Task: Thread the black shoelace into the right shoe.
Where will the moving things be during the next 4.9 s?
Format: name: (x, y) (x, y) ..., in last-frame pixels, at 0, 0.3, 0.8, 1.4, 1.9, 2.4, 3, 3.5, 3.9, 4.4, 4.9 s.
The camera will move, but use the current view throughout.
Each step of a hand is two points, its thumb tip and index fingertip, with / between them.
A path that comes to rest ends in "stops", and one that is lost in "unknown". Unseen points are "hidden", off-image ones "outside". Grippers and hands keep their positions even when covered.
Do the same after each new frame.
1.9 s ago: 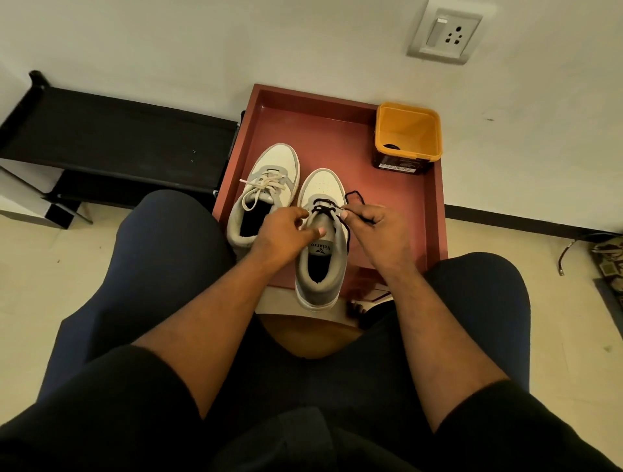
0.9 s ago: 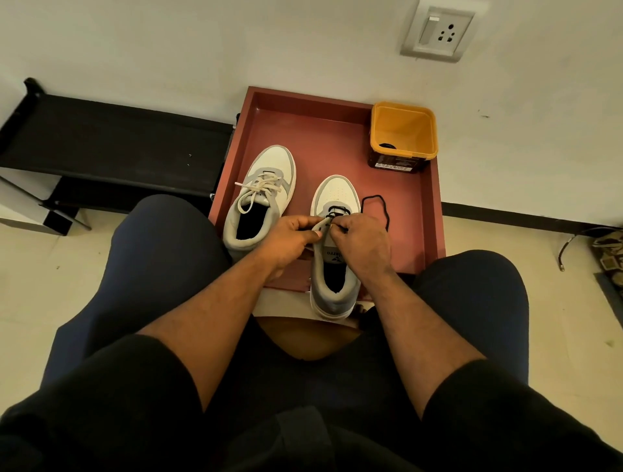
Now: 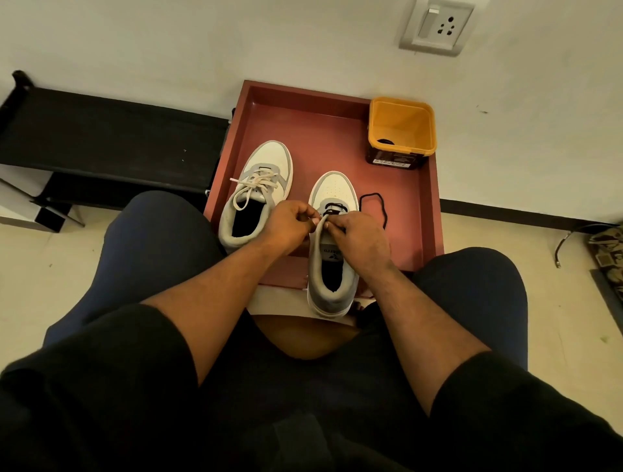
white and grey sneaker with black lacing: (333, 244) (333, 244) (326, 239) (328, 240) (328, 241) (327, 241) (324, 242) (323, 242) (318, 245) (321, 242) (323, 242)
black shoelace: (337, 210) (336, 211) (323, 209) (316, 215) (327, 213) (326, 213) (326, 212) (327, 214) (305, 211) (309, 208) (317, 208)
left hand: (315, 220)/(319, 221) (315, 214)/(318, 219) (286, 204)/(292, 202) (169, 153)/(156, 141) (304, 211)/(305, 211) (287, 199)/(297, 174) (316, 220)/(310, 194) (316, 225)/(310, 229) (307, 191)/(323, 188) (273, 169)/(260, 192) (265, 172)/(269, 173)
right hand: (325, 219)/(323, 221) (327, 222)/(324, 220) (332, 223)/(330, 208) (339, 220)/(337, 208) (339, 221)/(364, 181) (343, 226)/(362, 188) (338, 215)/(338, 213) (358, 224)/(351, 217) (337, 212)/(322, 201) (338, 215)/(333, 210) (341, 217)/(339, 216)

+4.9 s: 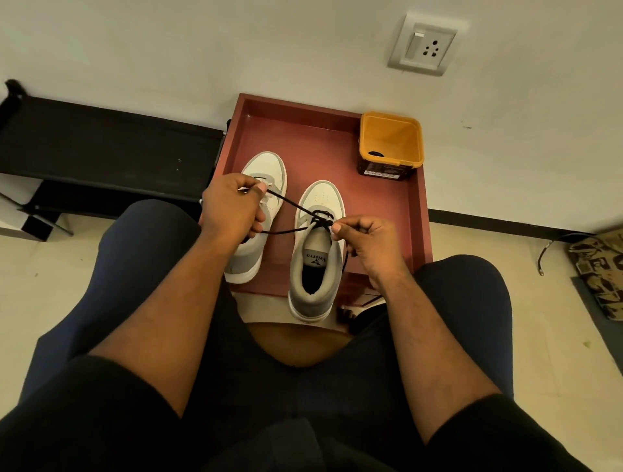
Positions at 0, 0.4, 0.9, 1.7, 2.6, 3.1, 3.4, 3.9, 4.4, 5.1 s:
black shoelace: (311, 217) (317, 221) (320, 223) (318, 220) (315, 216) (331, 227) (328, 229) (330, 234) (335, 224) (320, 223)
left hand: (262, 182)/(265, 183) (302, 211)/(303, 219) (326, 235)/(332, 204) (324, 235)/(327, 232) (316, 230)/(315, 224) (316, 231)/(324, 213) (306, 228)/(321, 216) (302, 228)/(320, 216) (301, 224)/(307, 194) (302, 224)/(301, 194)
right hand: (334, 226)/(333, 225) (335, 228)/(335, 223) (334, 217)/(337, 227) (332, 241)/(326, 238) (327, 235)/(322, 233) (369, 214)/(366, 212) (336, 239)/(332, 234) (382, 194)/(383, 203) (364, 207)/(364, 208) (342, 249)/(332, 234)

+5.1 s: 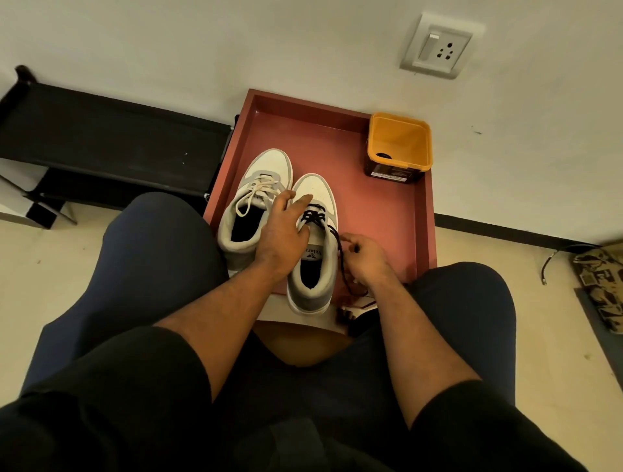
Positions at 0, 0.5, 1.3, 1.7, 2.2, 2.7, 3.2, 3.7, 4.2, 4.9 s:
white and grey sneaker with black lacing: (313, 244) (312, 244) (312, 245) (312, 245) (312, 245) (312, 244) (325, 249) (326, 248) (321, 243) (320, 242)
black shoelace: (325, 223) (335, 220) (329, 225) (323, 220) (316, 216) (317, 219) (327, 220) (330, 219) (324, 215) (324, 210)
left hand: (307, 224)/(307, 193) (317, 215)/(322, 180) (337, 226)/(335, 239) (327, 227)/(325, 227) (321, 236)/(318, 233) (314, 232)/(304, 222) (316, 238)/(316, 233) (309, 230)/(313, 232) (291, 206)/(297, 206) (299, 223)/(307, 210)
right hand: (346, 250)/(336, 235) (363, 214)/(357, 197) (340, 228)/(335, 212) (334, 229)/(329, 216) (323, 235)/(318, 220) (332, 228)/(330, 222) (329, 233)/(322, 229) (325, 234)/(321, 229) (335, 232)/(336, 208) (335, 232)/(336, 213)

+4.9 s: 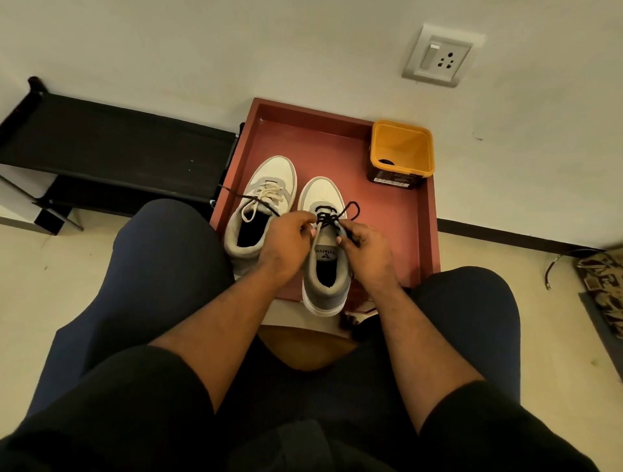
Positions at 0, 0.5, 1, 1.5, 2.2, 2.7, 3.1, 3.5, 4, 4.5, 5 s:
white and grey sneaker with black lacing: (325, 247) (325, 246) (325, 247) (324, 247) (322, 243) (325, 239) (326, 229) (326, 229) (325, 235) stops
black shoelace: (329, 216) (326, 216) (327, 218) (327, 218) (327, 210) (334, 203) (335, 195) (333, 196) (323, 200) (323, 201) (337, 200)
left hand: (304, 229)/(312, 215) (295, 230)/(307, 204) (300, 231)/(308, 208) (311, 220)/(303, 206) (310, 222)/(309, 224) (314, 208)/(314, 196) (311, 200)/(312, 197) (307, 203)/(307, 201) (297, 202)/(306, 187) (293, 209)/(302, 195) (321, 228)/(330, 189)
right hand: (340, 238)/(340, 219) (343, 236)/(336, 220) (343, 234)/(335, 221) (340, 238)/(339, 223) (336, 227)/(336, 229) (341, 215)/(341, 211) (347, 212)/(345, 212) (342, 211)/(348, 213) (336, 250)/(333, 243) (338, 222)/(337, 221) (330, 235)/(334, 212)

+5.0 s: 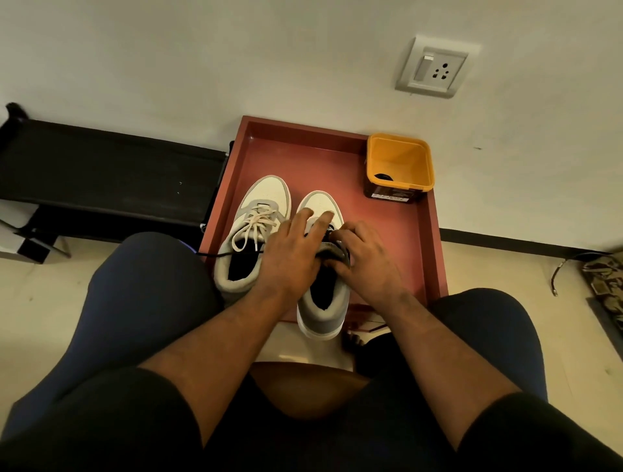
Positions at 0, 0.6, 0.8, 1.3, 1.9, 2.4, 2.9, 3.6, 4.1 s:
white and grey sneaker with black lacing: (323, 265) (322, 266) (322, 266) (318, 261) (320, 271) (320, 271) (328, 275) stops
black shoelace: (328, 234) (328, 234) (328, 234) (328, 234) (354, 270) (325, 238) (325, 238) (334, 244) (336, 249)
left hand: (318, 253)/(327, 212) (328, 236)/(327, 222) (327, 243)/(333, 233) (311, 230)/(318, 233) (320, 244)/(327, 245) (323, 258)/(313, 227) (339, 274)/(327, 235) (334, 256)/(323, 246) (319, 255)/(311, 240)
right hand: (329, 261)/(332, 236) (334, 257)/(343, 246) (331, 259)/(339, 239) (381, 280)/(367, 280) (353, 266)/(353, 271) (330, 252)/(323, 241) (341, 249)/(345, 248) (345, 262)/(351, 266) (352, 262)/(358, 275)

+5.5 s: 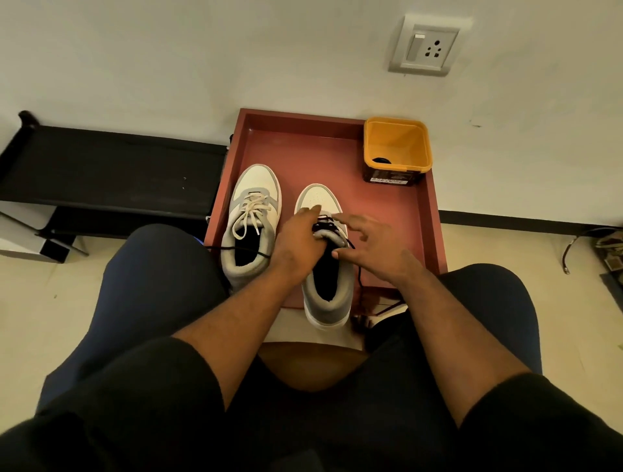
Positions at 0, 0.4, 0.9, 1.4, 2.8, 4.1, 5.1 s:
white and grey sneaker with black lacing: (325, 256) (324, 257) (328, 265) (327, 268) (326, 269) (316, 281) (316, 281)
black shoelace: (327, 224) (327, 224) (327, 224) (327, 236) (324, 236) (314, 245) (321, 261)
left hand: (321, 238)/(321, 216) (318, 245)/(312, 228) (326, 253)/(317, 219) (300, 254)/(291, 236) (304, 250)/(306, 243) (312, 165)/(316, 155) (315, 143)/(321, 132)
right hand: (335, 255)/(334, 213) (328, 234)/(319, 228) (329, 240)/(324, 237) (341, 255)/(342, 233) (341, 248)/(338, 244) (361, 240)/(358, 252) (362, 148)/(337, 135)

